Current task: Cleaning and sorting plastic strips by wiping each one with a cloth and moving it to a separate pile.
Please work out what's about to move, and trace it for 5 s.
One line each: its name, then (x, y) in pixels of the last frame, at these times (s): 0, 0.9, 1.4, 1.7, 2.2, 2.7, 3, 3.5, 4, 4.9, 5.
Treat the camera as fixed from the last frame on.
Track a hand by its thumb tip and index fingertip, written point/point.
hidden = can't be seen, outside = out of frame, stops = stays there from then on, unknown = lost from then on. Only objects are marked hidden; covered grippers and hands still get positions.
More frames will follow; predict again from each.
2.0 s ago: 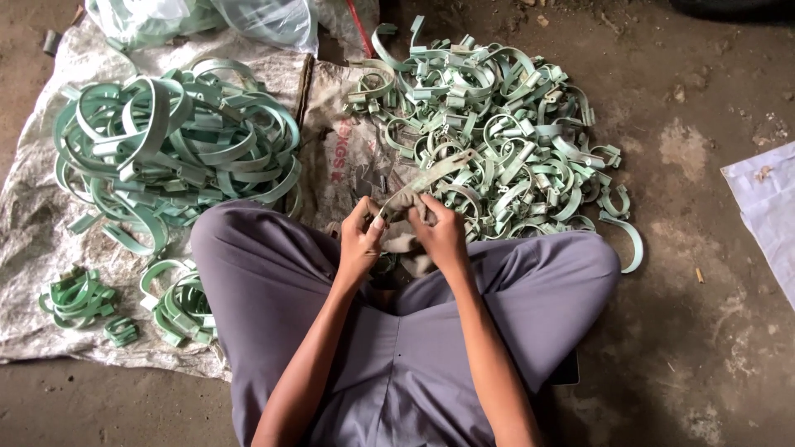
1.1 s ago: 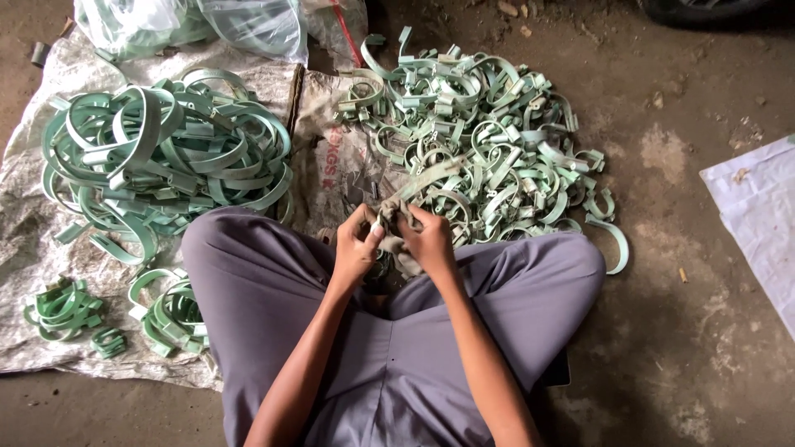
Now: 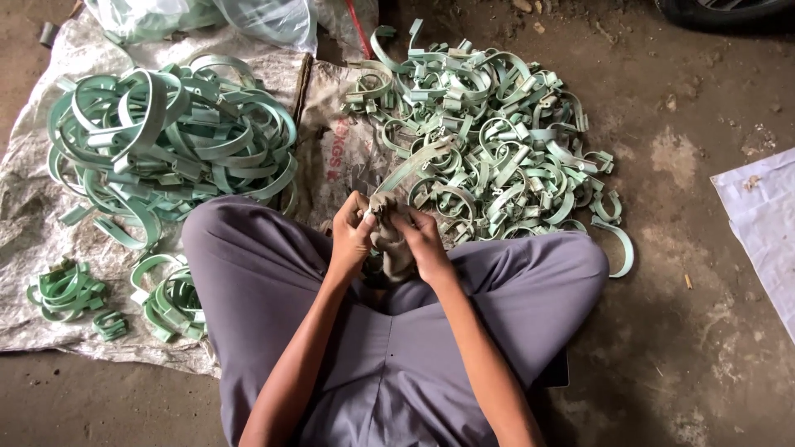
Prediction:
curved pale green plastic strip: (400, 174) (401, 192) (398, 172) (412, 184) (386, 184) (390, 189) (399, 194) (407, 182) stops
gray-brown wiping cloth: (390, 236) (402, 205) (385, 234) (392, 216) (389, 232) (394, 232) (392, 228) (393, 219) (403, 210) stops
left hand: (374, 210)/(366, 218) (388, 222)/(378, 229) (367, 198)/(363, 209) (388, 214)/(374, 220) (345, 207)/(346, 218) (378, 239)/(353, 236) (398, 256)/(367, 245) (401, 244)/(372, 235) (401, 231)/(372, 234) (402, 225)/(374, 228) (401, 223)/(375, 228)
right hand: (388, 213)/(387, 219) (417, 189)/(423, 166) (387, 205)/(379, 201) (398, 202)/(402, 184) (412, 208)/(414, 179) (411, 222)/(414, 194) (393, 232)/(400, 199) (388, 224)/(395, 200) (415, 207)/(421, 179) stops

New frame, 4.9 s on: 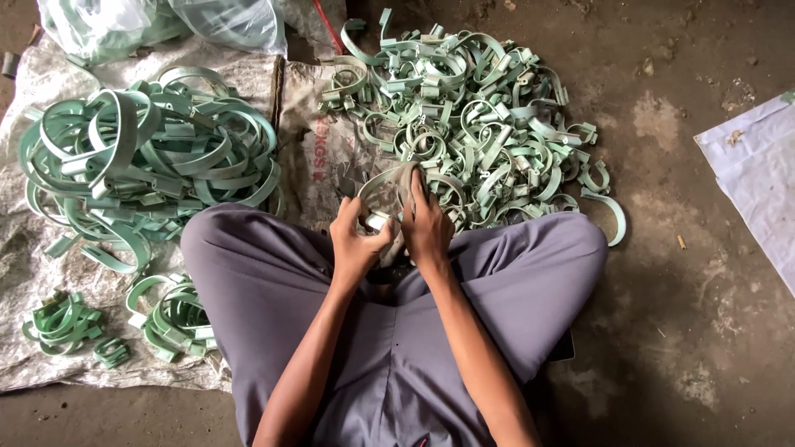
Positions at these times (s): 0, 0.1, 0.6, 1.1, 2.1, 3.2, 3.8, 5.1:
gray-brown wiping cloth: (397, 202) (396, 204) (386, 224) (394, 205) (381, 229) (388, 220) (398, 209) (392, 216)
left hand: (393, 220)/(365, 226) (392, 218)/(366, 225) (373, 211)/(362, 226) (372, 211)/(357, 226) (359, 209)/(354, 225) (384, 222)/(359, 228) (377, 220)/(359, 229) (369, 213)/(359, 229)
right hand: (409, 202)/(415, 171) (410, 202)/(413, 171) (378, 212)/(372, 199) (409, 204)/(407, 166) (377, 213)/(372, 197) (385, 214)/(381, 193) (407, 205)/(409, 171) (401, 209)/(402, 176)

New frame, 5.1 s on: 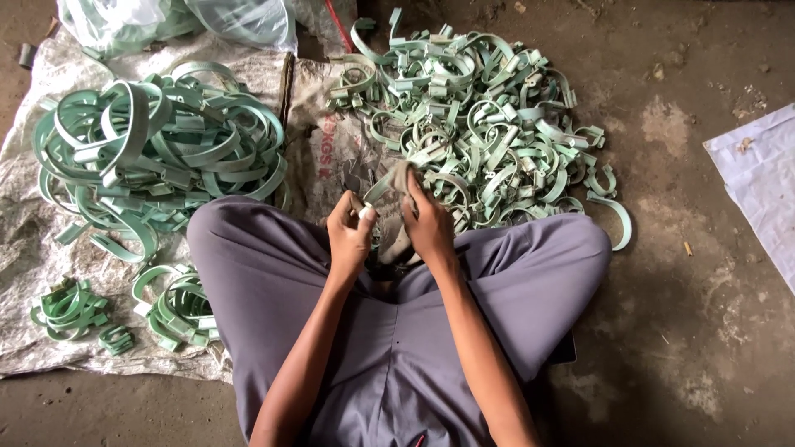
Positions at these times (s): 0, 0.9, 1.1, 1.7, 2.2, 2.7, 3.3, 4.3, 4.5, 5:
curved pale green plastic strip: (388, 181) (381, 185) (379, 185) (394, 173) (395, 182) (402, 182) (397, 177) stops
gray-brown wiping cloth: (396, 211) (392, 210) (390, 210) (390, 236) (384, 238) (390, 217) (431, 210) (423, 211) (431, 212) (427, 206)
left hand: (373, 206)/(363, 223) (370, 203)/(360, 219) (368, 203)/(357, 220) (370, 201)/(360, 213) (356, 200)/(355, 216) (375, 205)/(360, 219) (370, 207)/(356, 220) (381, 212)/(364, 222) (391, 215)/(369, 220) (395, 214)/(372, 220)
right hand: (405, 204)/(407, 171) (409, 201)/(410, 166) (408, 204)/(406, 170) (378, 222)/(370, 205) (376, 224)/(367, 217) (399, 214)/(391, 186) (444, 191)/(455, 160) (437, 194)/(443, 165) (445, 192)/(452, 165) (435, 191)/(444, 161)

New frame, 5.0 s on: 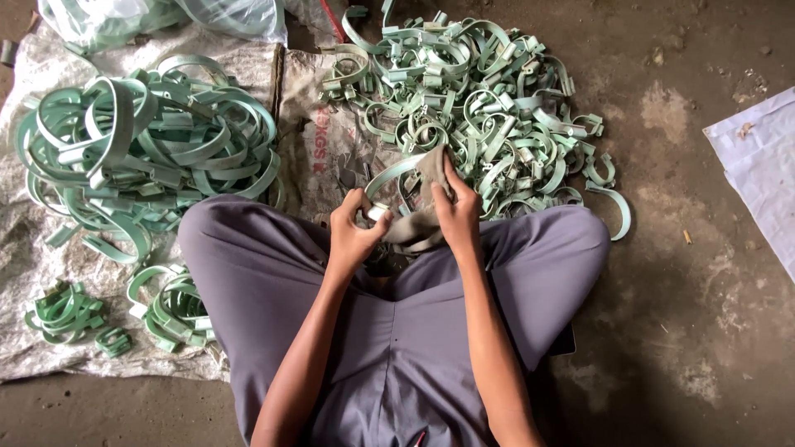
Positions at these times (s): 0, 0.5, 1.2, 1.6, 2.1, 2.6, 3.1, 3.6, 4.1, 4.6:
curved pale green plastic strip: (397, 170) (409, 169) (407, 174) (429, 179) (413, 190) (401, 183) (398, 185) (400, 187) (402, 184) (396, 181)
gray-brown wiping cloth: (424, 202) (437, 203) (443, 200) (469, 196) (467, 194) (387, 218) (397, 219) (393, 214) (399, 215) (400, 209)
left hand: (391, 212)/(367, 218) (398, 219)/(371, 218) (388, 218)/(368, 214) (406, 217)/(392, 184) (387, 210)/(382, 194) (382, 209)/(378, 190) (382, 206)/(379, 191) (383, 207)/(381, 191) (379, 204)/(378, 189) (378, 203)/(375, 189)
right hand: (432, 187)/(440, 156) (448, 171)/(466, 145) (460, 180)/(465, 175) (486, 180)/(489, 180) (488, 178)/(491, 170) (412, 214)/(383, 199) (419, 211)/(393, 204) (420, 207)/(385, 193) (420, 211)/(391, 210) (418, 210)/(395, 208)

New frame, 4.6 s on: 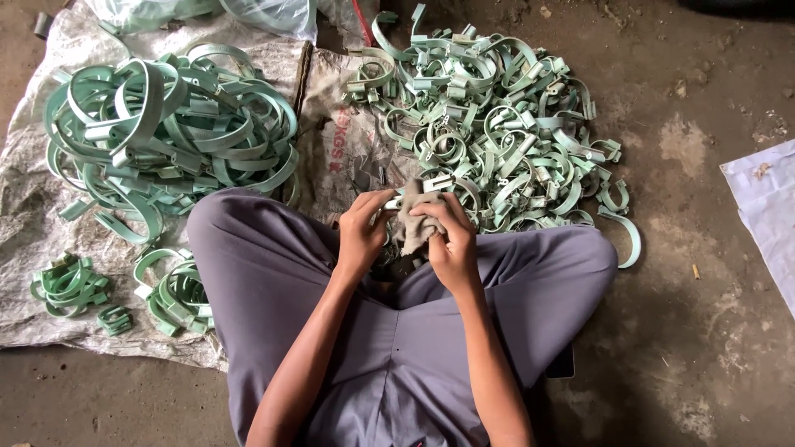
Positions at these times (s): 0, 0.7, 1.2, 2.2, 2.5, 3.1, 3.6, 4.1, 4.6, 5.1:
curved pale green plastic strip: (417, 189) (402, 185) (399, 180) (404, 188) (397, 182) (410, 183) (422, 201) (416, 200) (410, 199) (410, 203)
gray-brown wiping cloth: (420, 217) (425, 221) (423, 225) (426, 225) (424, 224) (432, 223) (463, 219) (443, 235) (402, 223) (402, 226)
left hand: (396, 209)/(394, 194) (397, 210)/(394, 197) (404, 214)/(403, 202) (403, 216)/(404, 204) (401, 216)/(405, 205) (400, 215)/(405, 201) (397, 214)/(399, 197) (388, 205)/(394, 195) (370, 197)/(373, 190) (364, 198)/(372, 192)
right hand: (437, 220)/(415, 216) (416, 213)/(438, 190) (425, 206)/(428, 196) (435, 206)/(432, 203) (441, 209)/(428, 199) (441, 203)/(439, 199) (484, 194)/(485, 186) (444, 200)/(439, 191) (393, 217)/(392, 200) (396, 219)/(397, 203)

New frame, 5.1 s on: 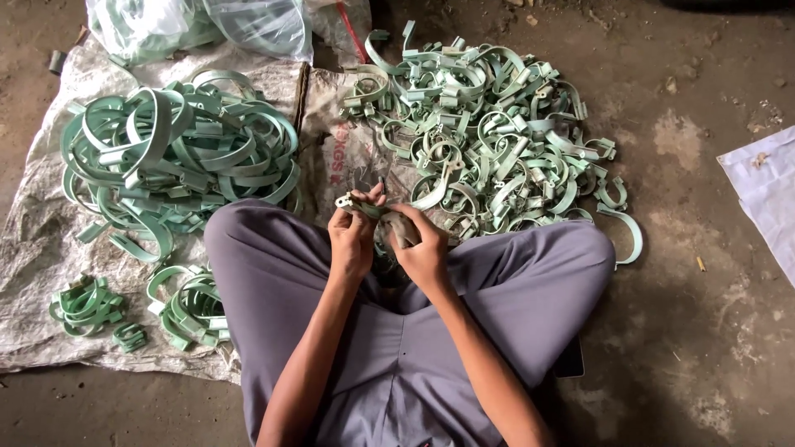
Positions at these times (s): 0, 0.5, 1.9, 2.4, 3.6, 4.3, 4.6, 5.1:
curved pale green plastic strip: (404, 207) (404, 210) (415, 192) (406, 185) (396, 198) (373, 201) (303, 177) outside
gray-brown wiping cloth: (397, 230) (412, 227) (403, 221) (408, 215) (425, 226) (477, 204) (460, 215) (437, 221)
left hand: (360, 204)/(368, 199) (365, 208)/(373, 199) (397, 217)/(400, 209) (393, 209)/(395, 197) (369, 202)/(373, 192) (327, 195)/(341, 181) (254, 184)/(266, 165) outside
right hand: (391, 223)/(391, 207) (408, 227)/(405, 199) (403, 218)/(401, 191) (412, 209)/(411, 185) (424, 213)/(428, 186) (495, 188)/(499, 171) (476, 196)/(481, 179) (451, 202)/(452, 188)

